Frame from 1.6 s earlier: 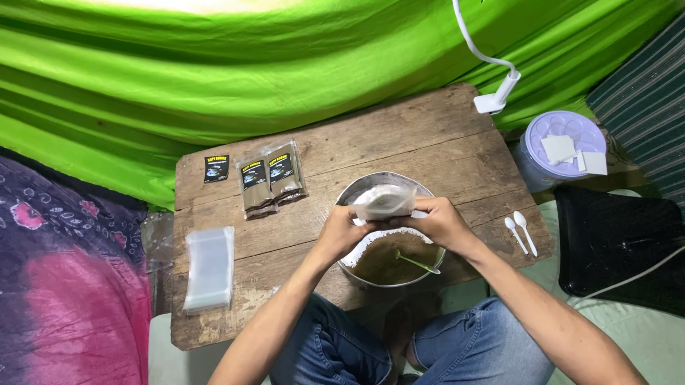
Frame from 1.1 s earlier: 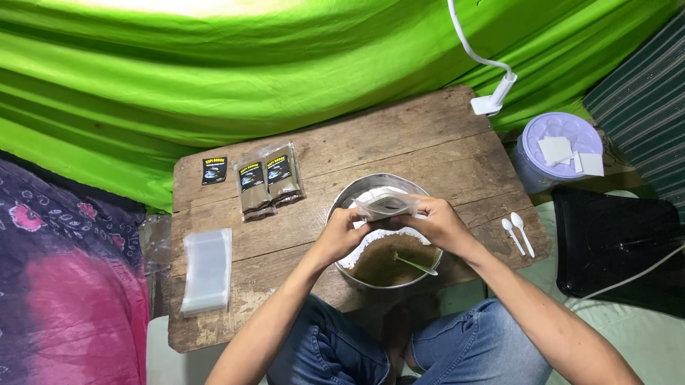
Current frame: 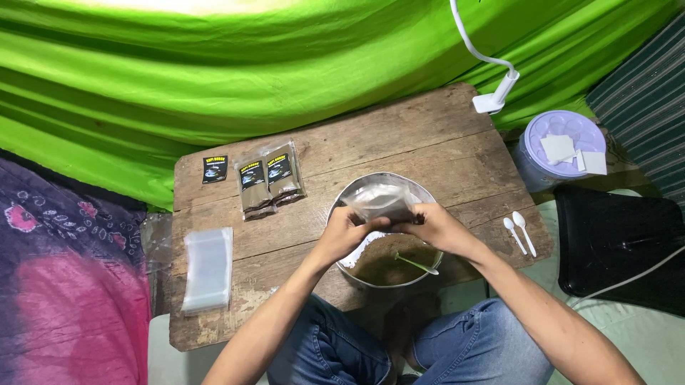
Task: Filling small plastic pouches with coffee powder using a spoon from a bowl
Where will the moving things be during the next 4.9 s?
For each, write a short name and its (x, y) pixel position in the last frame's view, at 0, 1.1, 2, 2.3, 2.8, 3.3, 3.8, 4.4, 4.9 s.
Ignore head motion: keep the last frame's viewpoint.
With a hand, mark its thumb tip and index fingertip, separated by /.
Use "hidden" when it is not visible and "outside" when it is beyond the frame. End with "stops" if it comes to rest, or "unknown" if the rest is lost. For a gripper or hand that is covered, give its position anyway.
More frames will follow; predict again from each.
clear plastic coffee pouch with black label: (384, 206) (382, 190) (388, 199) (386, 190) (391, 200) (390, 194) (393, 177) (383, 194) (376, 195)
left hand: (386, 223)/(387, 221) (381, 231)/(372, 192) (391, 225)/(385, 203) (392, 231)/(378, 197) (389, 224)/(378, 190) (387, 218)/(375, 190) (391, 226)/(375, 182) (389, 226)/(378, 203) (395, 222)/(392, 210)
right hand: (394, 231)/(388, 222) (392, 238)/(395, 221) (390, 234)/(388, 221) (389, 234)/(392, 226) (388, 227)/(381, 215) (386, 225)/(388, 204) (390, 231)/(396, 200) (388, 225)/(396, 177) (392, 220)/(389, 196)

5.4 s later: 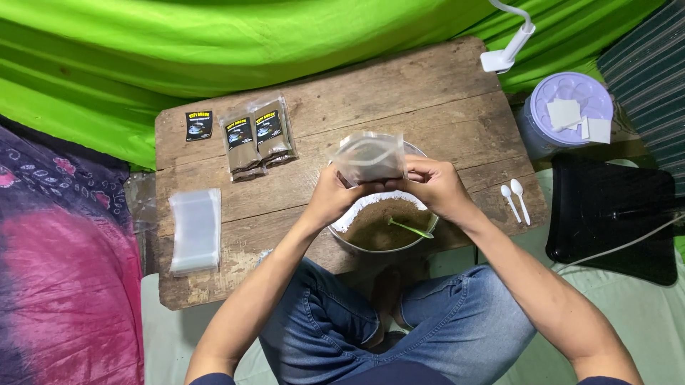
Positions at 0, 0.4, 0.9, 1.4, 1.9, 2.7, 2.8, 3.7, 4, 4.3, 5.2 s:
clear plastic coffee pouch with black label: (371, 160) (377, 160) (385, 154) (362, 160) (353, 160) (353, 154) (349, 157) (352, 157) (341, 155) (366, 158) (355, 167)
long metal spoon: (410, 229) (410, 229) (410, 229) (410, 229) (406, 226) (394, 213) (396, 216) (397, 206) (415, 171) (425, 139) (405, 184)
left hand: (384, 191)/(380, 165) (381, 199)/(376, 183) (371, 194)/(354, 143) (391, 176)/(350, 128) (391, 172)/(354, 131) (388, 169)/(355, 124) (380, 171)/(351, 126) (383, 168)/(359, 135) (367, 164)/(347, 133) (381, 172)/(364, 137) (381, 177)/(365, 148)
right hand: (386, 187)/(388, 175) (384, 194)/(382, 172) (381, 179)/(390, 186) (403, 250)/(406, 212) (430, 242)/(418, 226) (406, 219)/(399, 212) (413, 211)/(404, 204) (410, 195)/(405, 195) (436, 159)/(429, 157) (455, 125)/(449, 129) (426, 175)/(421, 175)

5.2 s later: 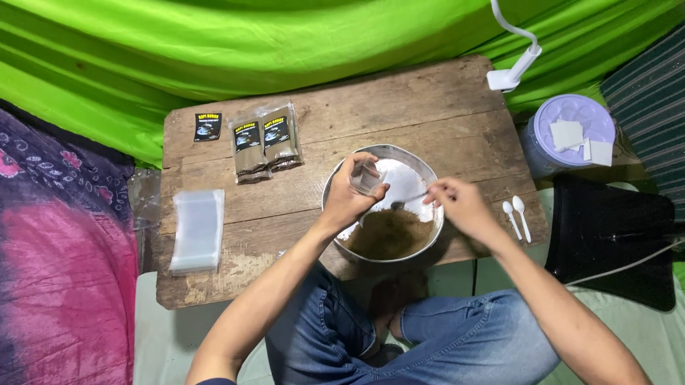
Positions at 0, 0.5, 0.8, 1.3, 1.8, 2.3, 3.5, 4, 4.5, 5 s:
clear plastic coffee pouch with black label: (365, 178) (372, 178) (361, 174) (362, 169) (383, 176) (381, 177) (362, 183) (373, 187) (363, 178) (383, 181)
long metal spoon: (415, 198) (403, 221) (414, 207) (437, 162) (412, 171) (404, 177) (410, 224) (400, 228) (396, 246) (404, 253)
left hand: (390, 189)/(376, 160) (393, 189)/(376, 153) (386, 185)/(365, 150) (381, 183)/(364, 147) (404, 193)/(384, 151) (405, 196)/(384, 153) (382, 184)/(366, 151) (396, 195)/(375, 150) (390, 188)/(361, 144) (398, 197)/(337, 132)
right hand: (434, 189)/(428, 189) (409, 221)/(401, 220) (425, 201)/(418, 203) (467, 151)/(458, 151) (436, 162)/(426, 167) (421, 173)/(416, 173) (414, 220)/(407, 223) (413, 232)/(401, 227) (412, 281)/(410, 259) (383, 221)/(386, 198)

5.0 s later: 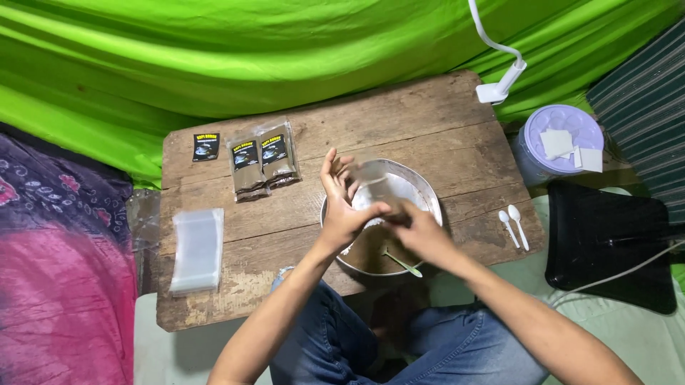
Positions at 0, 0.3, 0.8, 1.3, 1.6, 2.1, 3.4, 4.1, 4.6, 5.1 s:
clear plastic coffee pouch with black label: (380, 192) (399, 190) (392, 195) (392, 202) (398, 177) (391, 170) (397, 215) (403, 186) (390, 198) (392, 198)
left hand: (395, 209)/(332, 148) (387, 223)/(381, 204) (393, 217)/(383, 204) (389, 217)/(386, 175) (395, 223)/(375, 160) (386, 220)/(365, 156) (380, 214)/(381, 164) (379, 215)/(381, 182) (383, 219)/(382, 210) (383, 217)/(383, 211)
right hand: (382, 232)/(384, 209) (405, 230)/(395, 211) (388, 223)/(386, 207) (383, 226)/(379, 213) (401, 213)/(396, 205) (398, 219)/(396, 209) (389, 234)/(388, 194) (389, 223)/(390, 191) (395, 225)/(391, 211) (395, 220)/(390, 208)

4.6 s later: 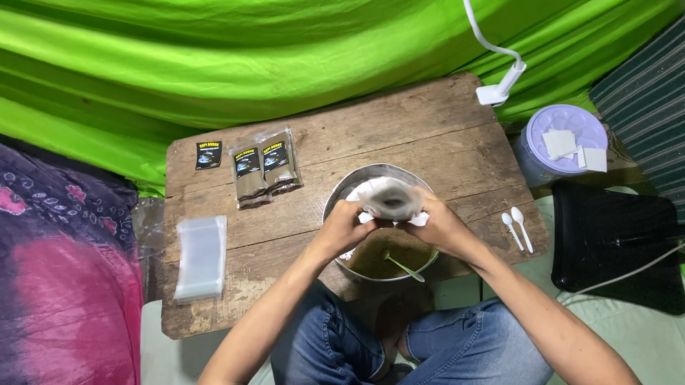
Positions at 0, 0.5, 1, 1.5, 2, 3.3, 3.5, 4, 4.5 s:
clear plastic coffee pouch with black label: (391, 201) (392, 201) (391, 180) (381, 195) (386, 198) (390, 182) (389, 183) (390, 188) (394, 193)
left hand: (383, 221)/(382, 213) (382, 220)/(382, 214) (381, 219)/(376, 215) (383, 211)/(387, 210) (388, 213)/(385, 205) (386, 205)/(391, 205) (386, 207)/(387, 206) (384, 203)/(385, 204) (380, 194)/(387, 200)
right hand: (395, 228)/(392, 213) (396, 222)/(390, 211) (397, 217)/(394, 202) (389, 222)/(387, 183) (388, 212)/(387, 202) (394, 201)/(393, 194) (398, 198)/(397, 191) (398, 201)/(397, 188) (400, 194)/(401, 190)

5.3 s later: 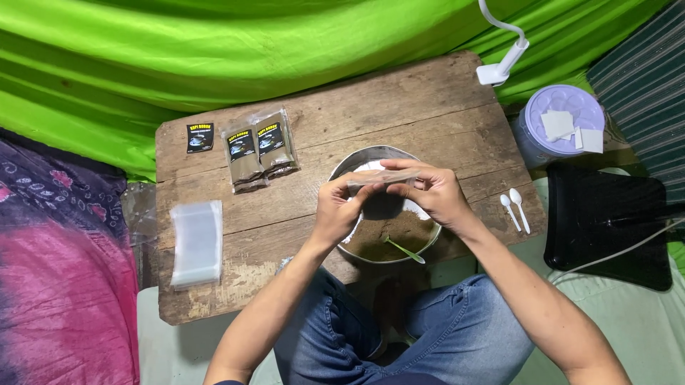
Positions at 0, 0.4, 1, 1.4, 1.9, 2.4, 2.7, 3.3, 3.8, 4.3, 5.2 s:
clear plastic coffee pouch with black label: (383, 189) (380, 186) (382, 187) (385, 185) (354, 173) (379, 197) (412, 140) (396, 175) (382, 172) (399, 152) (392, 158)
left hand: (382, 186)/(383, 181) (376, 179)/(378, 173) (362, 169)/(380, 159) (374, 177)/(377, 147) (390, 190)/(355, 142) (398, 217)/(392, 155) (402, 209)/(373, 139) (403, 217)/(388, 155) (385, 202)/(379, 185) (386, 200)/(376, 172) (389, 195)/(384, 179)
right hand: (384, 190)/(385, 173) (397, 180)/(398, 169) (409, 169)/(401, 156) (408, 168)/(400, 156) (388, 190)/(390, 149) (375, 248)/(367, 193) (390, 191)/(414, 153) (386, 193)/(411, 149) (391, 193)/(394, 177) (388, 199)/(398, 189) (386, 194)/(384, 175)

